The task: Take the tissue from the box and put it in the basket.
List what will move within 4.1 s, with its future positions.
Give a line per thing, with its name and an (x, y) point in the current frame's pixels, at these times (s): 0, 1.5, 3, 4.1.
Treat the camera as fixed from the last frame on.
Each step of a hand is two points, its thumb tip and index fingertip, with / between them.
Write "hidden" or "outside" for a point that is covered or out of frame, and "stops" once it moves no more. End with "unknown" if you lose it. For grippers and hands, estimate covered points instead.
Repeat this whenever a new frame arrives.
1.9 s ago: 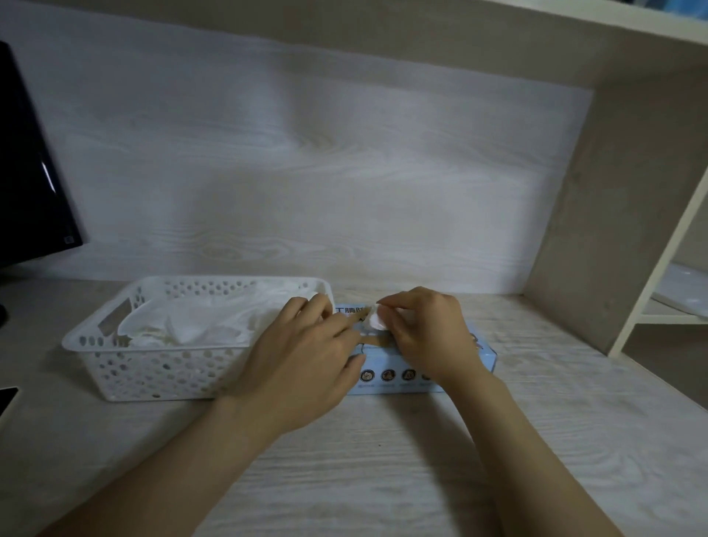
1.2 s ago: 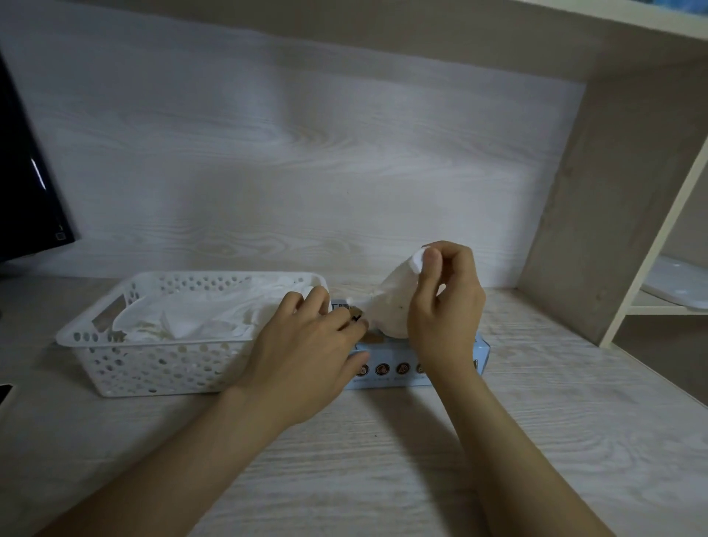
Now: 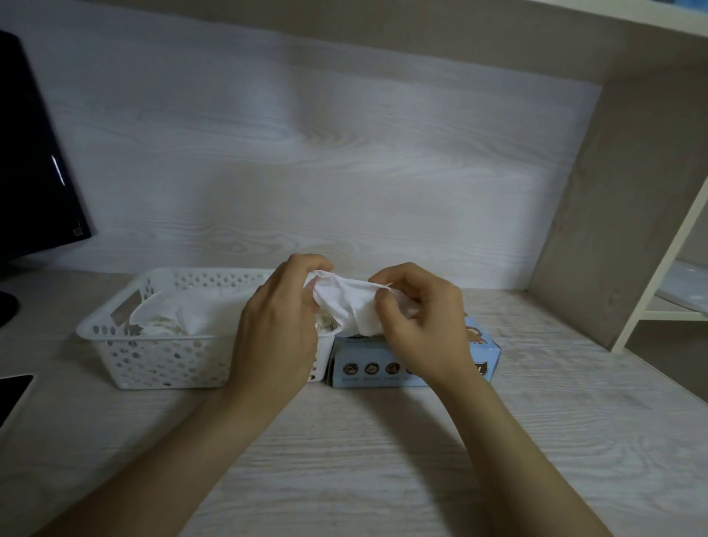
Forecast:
white disposable glove: (354, 303) (350, 332) (345, 342) (241, 290)
left hand: (300, 292)/(324, 268) (327, 289)/(340, 285) (315, 266)/(312, 279) (176, 234)/(173, 268)
right hand: (387, 293)/(374, 286) (370, 287)/(380, 265) (374, 314)/(375, 332) (302, 244)/(299, 247)

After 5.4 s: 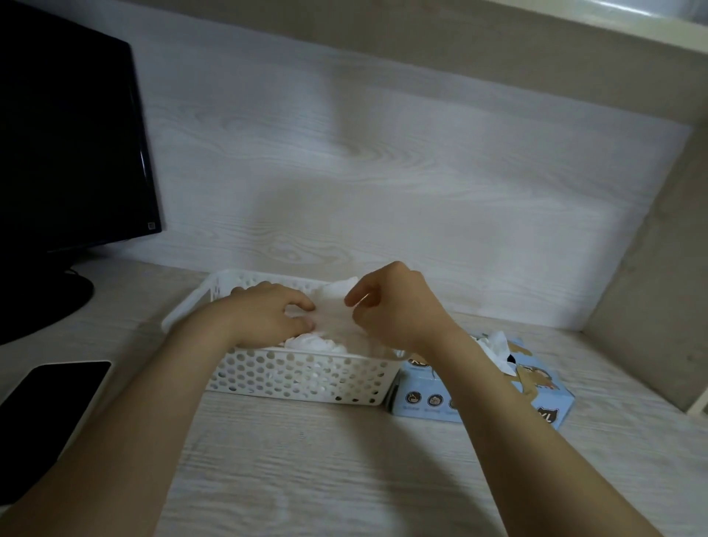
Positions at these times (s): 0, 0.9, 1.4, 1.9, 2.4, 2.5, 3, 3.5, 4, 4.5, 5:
white disposable glove: (327, 314) (295, 316) (295, 316) (295, 316) (295, 316) (295, 316) hidden hidden hidden hidden hidden
white disposable glove: hidden (465, 345) (468, 345) (506, 350) (504, 343) (497, 340) (441, 336) (420, 351) (356, 323) (317, 311) (313, 325)
left hand: (319, 319)/(318, 304) (427, 354)/(413, 355) (450, 381)/(427, 357) (450, 386)/(430, 366) (464, 364)/(428, 332) (457, 354)/(439, 312) (398, 300)/(389, 315) (354, 288)/(339, 313) (276, 255)/(288, 272) (233, 268)/(273, 271) (282, 304)/(303, 310)
right hand: (368, 308)/(348, 301) (451, 337)/(458, 324) (484, 322)/(481, 333) (549, 289)/(534, 328) (557, 296)/(539, 315) (561, 295)/(542, 316) (467, 311)/(459, 300) (465, 320)/(472, 363) (425, 289)/(417, 299) (365, 263)/(369, 268) (338, 318)/(316, 287)

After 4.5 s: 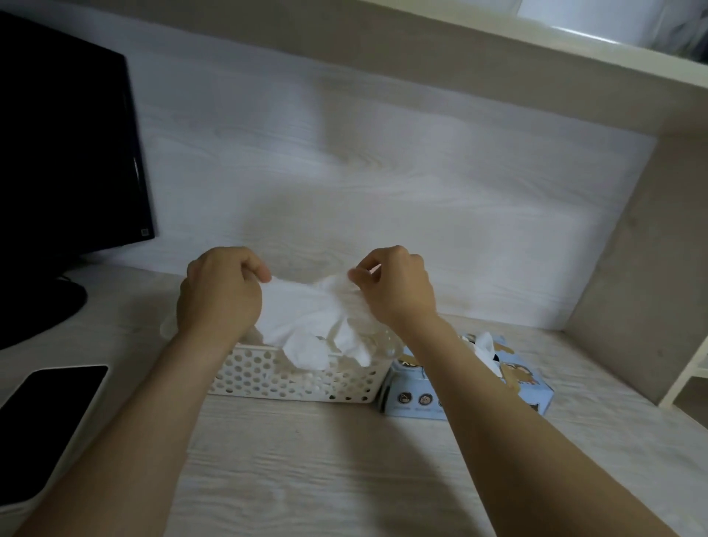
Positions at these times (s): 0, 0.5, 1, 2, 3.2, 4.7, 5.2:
white disposable glove: (310, 313) (307, 326) (323, 325) (296, 316) (296, 316) hidden hidden
white disposable glove: hidden hidden hidden (468, 342) (512, 317) (426, 337) (351, 300)
left hand: (228, 273)/(267, 276) (276, 307)/(297, 313) (322, 332)/(293, 341) (438, 353)/(426, 351) (445, 336)/(441, 308) (379, 262)/(385, 268) (304, 242)/(306, 255)
right hand: (356, 267)/(360, 272) (330, 320)/(308, 291) (338, 345)/(325, 304) (433, 345)/(429, 344) (501, 289)/(497, 288) (440, 295)/(432, 295) (373, 252)/(384, 273)

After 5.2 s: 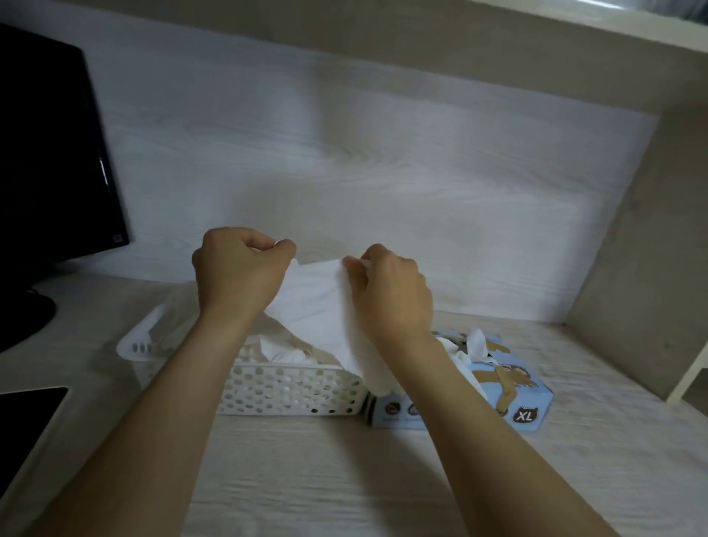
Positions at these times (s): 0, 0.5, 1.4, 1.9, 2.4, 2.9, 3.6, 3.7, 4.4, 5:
white disposable glove: (321, 310) (281, 318) (295, 323) (273, 330) (273, 330) (273, 330) (273, 330) (273, 330) hidden hidden
white disposable glove: hidden hidden hidden hidden (426, 347) (456, 328) (454, 323) (457, 323) (420, 332) (375, 349)
left hand: (278, 244)/(281, 258) (227, 272)/(228, 286) (260, 293)/(248, 296) (360, 286)/(346, 324) (433, 369)/(401, 373) (450, 388)/(419, 363) (435, 308)/(397, 266) (441, 304)/(408, 258) (397, 269)/(393, 276) (351, 290)/(327, 310)
right hand: (355, 252)/(369, 273) (325, 266)/(333, 273) (333, 334)/(313, 323) (407, 329)/(412, 316) (431, 334)/(420, 341) (467, 283)/(453, 301) (477, 276)/(461, 289) (470, 283)/(454, 288) (448, 294)/(452, 332) (413, 306)/(411, 311)

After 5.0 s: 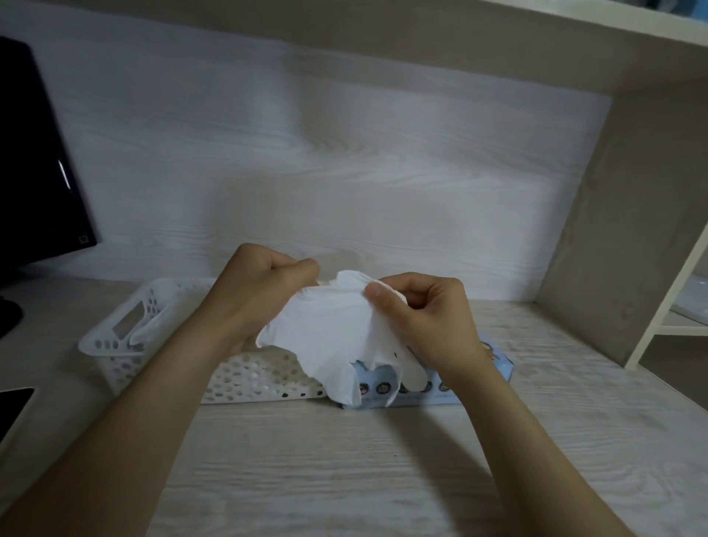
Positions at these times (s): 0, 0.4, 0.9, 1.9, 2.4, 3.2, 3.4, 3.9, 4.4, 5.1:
white disposable glove: (335, 330) (307, 312) (260, 296) (275, 315) (225, 315) (225, 315) (225, 315) (225, 315) (225, 315) hidden
white disposable glove: hidden hidden hidden hidden hidden (389, 333) (396, 327) (429, 304) (412, 317) (382, 351)
left hand: (313, 275)/(289, 296) (257, 242)/(269, 226) (183, 250)/(201, 243) (277, 314)/(266, 297) (357, 305)/(355, 316) (399, 357)/(374, 350) (401, 362)/(376, 347) (403, 362)/(382, 348) (393, 316)/(386, 324) (376, 296)/(351, 313)
right hand: (374, 288)/(372, 293) (359, 282)/(343, 282) (310, 251)/(317, 258) (303, 310)/(294, 296) (394, 297)/(375, 303) (402, 325)/(394, 325) (415, 308)/(404, 318) (476, 269)/(461, 261) (452, 272)/(443, 281) (394, 325)/(389, 295)

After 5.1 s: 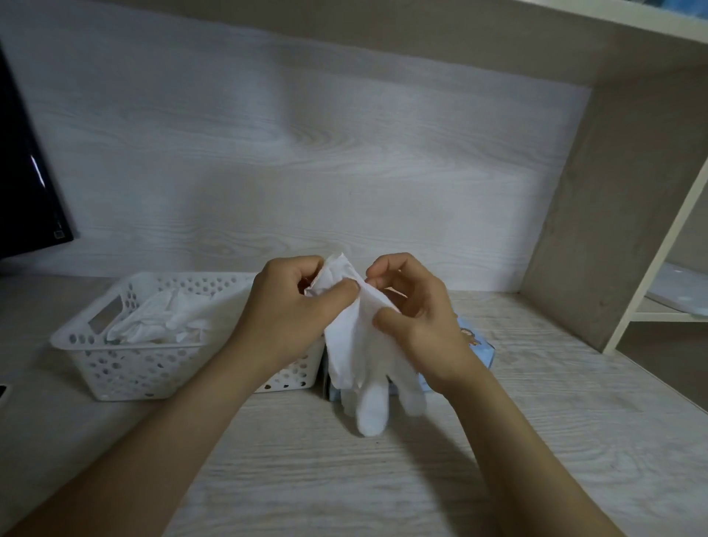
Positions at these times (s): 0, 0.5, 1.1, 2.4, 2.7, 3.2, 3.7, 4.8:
white disposable glove: (360, 338) (362, 339) (341, 334) (236, 312) (240, 310) (264, 303) (212, 305) (212, 305)
white disposable glove: hidden hidden hidden hidden hidden hidden (373, 324) (410, 288)
left hand: (355, 285)/(331, 302) (329, 257)/(313, 281) (311, 242)/(321, 235) (165, 280)/(173, 272) (208, 285)/(223, 289) (248, 295)/(237, 303) (380, 352)/(356, 330) (388, 347)/(363, 335)
right hand: (374, 314)/(368, 284) (395, 300)/(373, 299) (384, 309)/(383, 320) (262, 256)/(273, 243) (256, 298)/(252, 266) (284, 289)/(276, 278) (387, 323)/(379, 306) (466, 247)/(451, 256)

